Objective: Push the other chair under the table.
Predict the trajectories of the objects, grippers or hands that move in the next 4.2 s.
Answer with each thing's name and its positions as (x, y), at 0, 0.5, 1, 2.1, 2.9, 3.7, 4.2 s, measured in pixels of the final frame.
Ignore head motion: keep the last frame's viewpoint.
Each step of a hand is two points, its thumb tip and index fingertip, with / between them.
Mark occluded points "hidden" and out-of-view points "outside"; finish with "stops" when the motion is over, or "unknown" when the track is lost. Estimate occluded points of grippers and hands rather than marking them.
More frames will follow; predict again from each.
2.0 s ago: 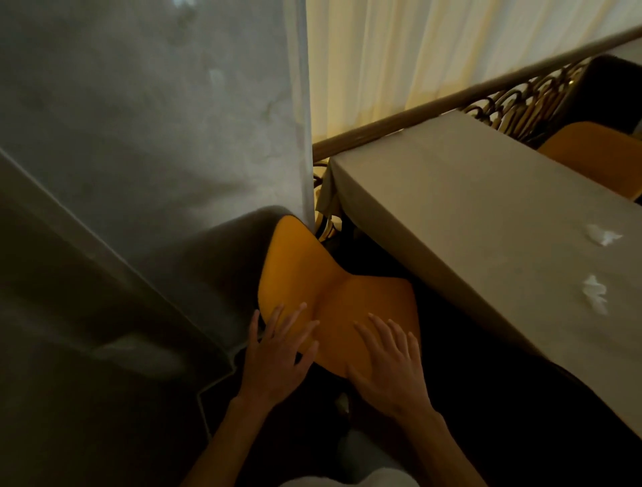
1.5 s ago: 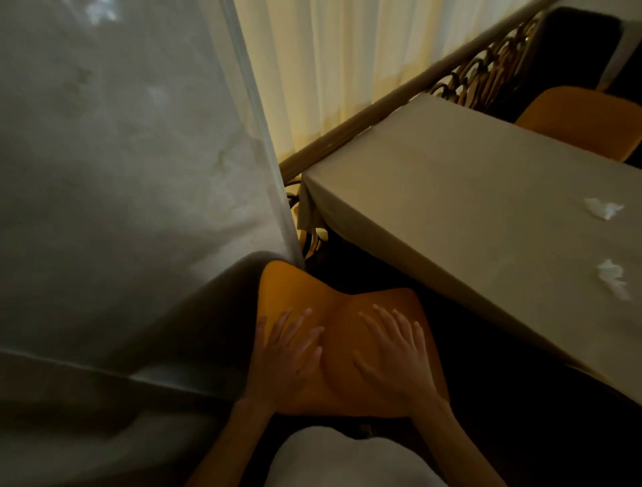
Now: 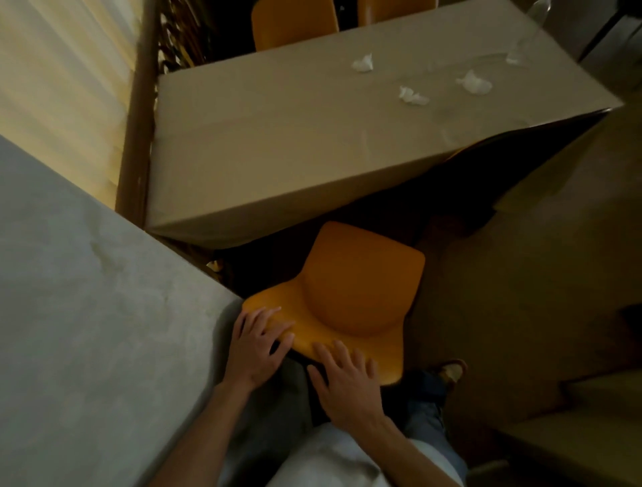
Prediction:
orange chair with black back: (343, 301) (344, 304) (374, 319) (377, 302) (380, 265) (369, 239) (357, 219)
left hand: (289, 336)/(292, 326) (294, 340)/(292, 342) (363, 394)/(362, 377) (378, 361)/(359, 348) (399, 295)/(380, 295) (379, 226)/(367, 233) (352, 183)/(343, 191)
right hand: (309, 367)/(314, 347) (323, 380)/(321, 351) (400, 407)/(387, 375) (414, 360)/(414, 347) (435, 287)/(430, 281) (412, 217)/(408, 220) (382, 170)/(380, 176)

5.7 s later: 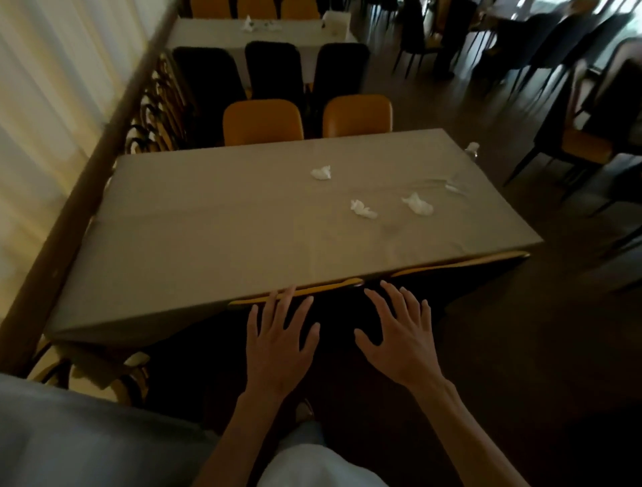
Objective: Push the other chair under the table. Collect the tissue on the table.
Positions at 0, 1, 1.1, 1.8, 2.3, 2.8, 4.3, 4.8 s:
left hand: (314, 325)/(306, 299) (490, 283)/(492, 262) (504, 277)/(505, 258) (604, 243)/(588, 228) (605, 204)/(587, 190) (578, 170)/(557, 163) (519, 151)/(499, 161) (475, 177)/(465, 185)
right hand: (356, 329)/(368, 289) (518, 298)/(545, 274) (534, 291)/(561, 271) outside outside (613, 157)/(604, 140) (513, 130)/(490, 122) (463, 134)/(443, 131)

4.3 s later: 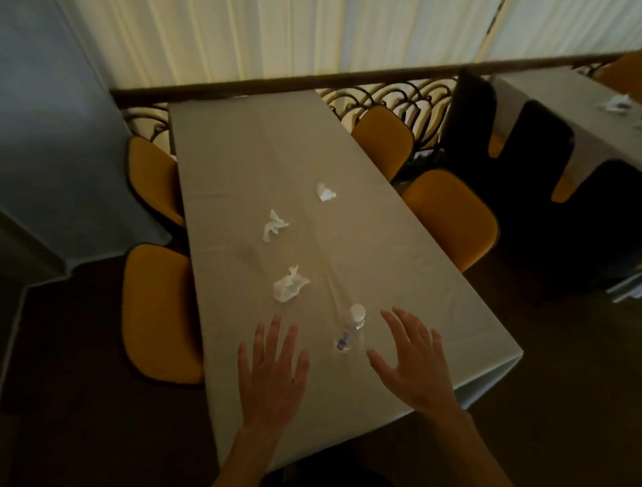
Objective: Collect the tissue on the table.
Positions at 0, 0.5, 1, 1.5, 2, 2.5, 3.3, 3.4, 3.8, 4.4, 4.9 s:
large crumpled white tissue: (290, 285) (290, 285) (290, 285) (290, 285) (280, 301) hidden hidden hidden hidden hidden hidden
crumpled white tissue wad: (325, 192) (325, 192) (325, 192) (325, 192) (325, 192) (325, 192) (325, 192) (325, 192) (325, 192) (317, 206) (323, 238)
left hand: (303, 351)/(294, 328) (298, 323)/(283, 308) (289, 311)/(269, 304) (290, 314)/(270, 306) (290, 316)/(270, 307) (292, 325)/(273, 312) (283, 313)/(267, 306) (283, 313)/(266, 305) (275, 319)/(264, 311) (281, 313)/(265, 305) (284, 310)/(268, 307)
right hand: (368, 351)/(385, 311) (379, 293)/(376, 264) (337, 290)/(332, 269) (287, 290)/(283, 272) (282, 297)/(275, 296) (284, 212)/(276, 212) (276, 228)/(269, 225) (281, 223)/(275, 220) (317, 177)/(311, 176) (318, 210)/(315, 207) (326, 241)/(319, 236)

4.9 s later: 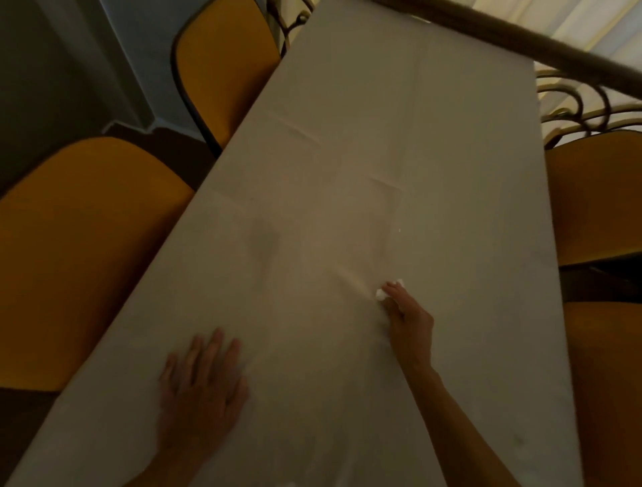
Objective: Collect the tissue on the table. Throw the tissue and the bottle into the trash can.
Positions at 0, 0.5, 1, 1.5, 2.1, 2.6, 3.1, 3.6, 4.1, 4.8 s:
crumpled white tissue wad: (386, 292) (397, 410) hidden hidden outside outside outside hidden hidden outside
left hand: (240, 375)/(231, 343) (226, 385)/(225, 370) outside unknown
right hand: (388, 302)/(383, 287) (401, 407)/(400, 393) unknown

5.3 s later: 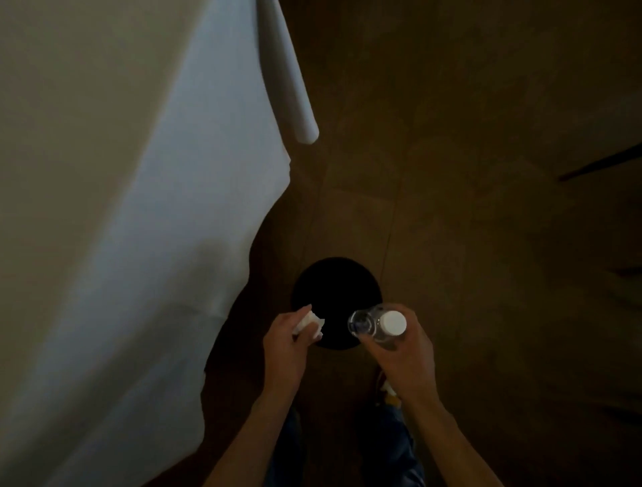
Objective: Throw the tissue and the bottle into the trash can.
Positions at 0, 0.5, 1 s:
crumpled white tissue wad: (311, 323) (327, 304) (331, 299)
clear plastic bottle with white cap: (376, 323) (366, 315) (349, 308)
left hand: (314, 324)/(312, 308) (329, 304)/(328, 292) (334, 302)/(330, 288)
right hand: (360, 341)/(383, 309) (351, 326)/(367, 301) (343, 319)/(355, 293)

